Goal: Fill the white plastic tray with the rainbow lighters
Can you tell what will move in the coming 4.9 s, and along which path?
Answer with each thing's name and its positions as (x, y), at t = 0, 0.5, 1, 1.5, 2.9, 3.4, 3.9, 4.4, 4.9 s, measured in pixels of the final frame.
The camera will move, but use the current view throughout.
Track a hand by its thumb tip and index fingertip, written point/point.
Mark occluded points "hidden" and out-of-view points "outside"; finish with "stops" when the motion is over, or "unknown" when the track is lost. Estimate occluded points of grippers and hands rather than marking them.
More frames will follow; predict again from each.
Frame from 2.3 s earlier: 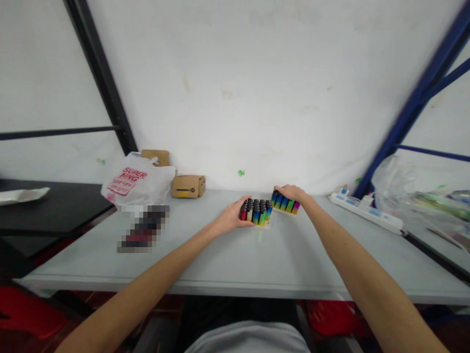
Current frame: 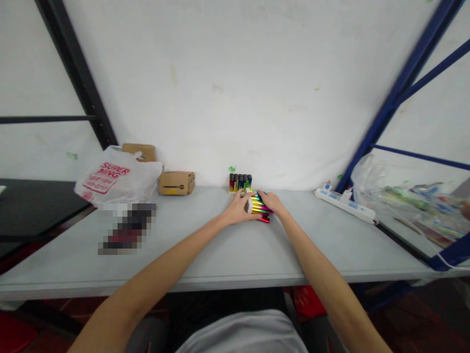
white plastic lighter tray: (250, 203) (256, 204) (258, 205) (255, 205) (251, 204) (249, 202) (238, 200) (225, 200) (214, 195)
bunch of rainbow lighters: (260, 206) (263, 206) (269, 207) (267, 206) (276, 213) (276, 213) (277, 213) (276, 212) (274, 216)
left hand: (261, 218)/(256, 193) (268, 214)/(258, 190) (271, 216)/(261, 193) (269, 216)/(261, 196) (259, 219)/(255, 191) (257, 218)/(253, 189) (247, 213)/(244, 191) (230, 209)/(222, 204) (222, 200)/(212, 196)
right hand: (259, 190)/(261, 195) (256, 193)/(253, 193) (270, 192)/(268, 196) (276, 194)/(275, 200) (254, 203)/(252, 202) (261, 198)/(258, 195) (257, 203)/(256, 204) (254, 194)/(255, 197) (263, 191)/(263, 190)

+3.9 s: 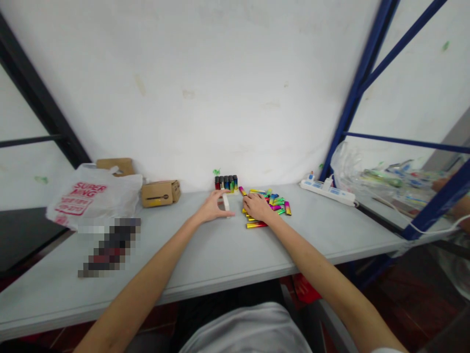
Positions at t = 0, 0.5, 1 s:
white plastic lighter tray: (225, 202) (212, 203) (201, 200)
left hand: (234, 214)/(230, 192) (218, 212)/(210, 208) (210, 204)/(199, 202)
right hand: (244, 202)/(244, 203) (241, 193)/(243, 196) (249, 190)/(250, 188)

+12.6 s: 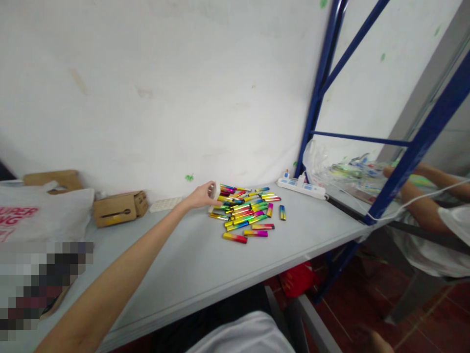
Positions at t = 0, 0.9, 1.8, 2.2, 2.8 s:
white plastic lighter tray: (215, 191) (216, 194) (223, 195) (212, 198) (192, 195)
left hand: (222, 205)/(218, 188) (221, 208)/(218, 187) (225, 211)/(226, 188) (218, 214)/(217, 192) (202, 210)/(196, 189)

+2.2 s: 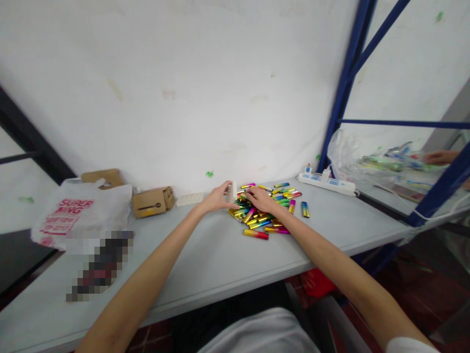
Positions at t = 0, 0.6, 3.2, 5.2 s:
white plastic lighter tray: (232, 192) (214, 190) (203, 215) (203, 218)
left hand: (239, 209)/(236, 187) (223, 204)/(217, 183) (184, 212)/(185, 194) (198, 230)/(196, 219)

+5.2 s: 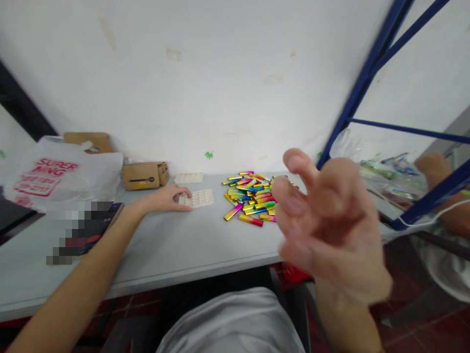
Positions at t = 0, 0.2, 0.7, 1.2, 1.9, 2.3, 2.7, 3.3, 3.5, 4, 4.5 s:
white plastic lighter tray: (197, 198) (197, 204) (208, 211) (204, 213) (218, 201) stops
red and gold lighter: (251, 220) (251, 220) (247, 220) (246, 193) (230, 186) (233, 188) (219, 190) (204, 191) stops
left hand: (191, 209)/(189, 199) (190, 216)/(191, 198) (198, 226)/(202, 205) (193, 226)/(198, 206) (217, 212)/(214, 197) (210, 216)/(209, 197) (210, 218)/(210, 199) stops
right hand: (271, 220)/(295, 196) (252, 190)/(262, 173) (255, 224)/(255, 221) (251, 183)/(248, 185) (227, 179)/(233, 191) (229, 183)/(234, 192) (215, 187)/(218, 192) (203, 194)/(208, 195) (205, 192)/(210, 194) (204, 197)/(209, 196) (241, 163)/(243, 180)

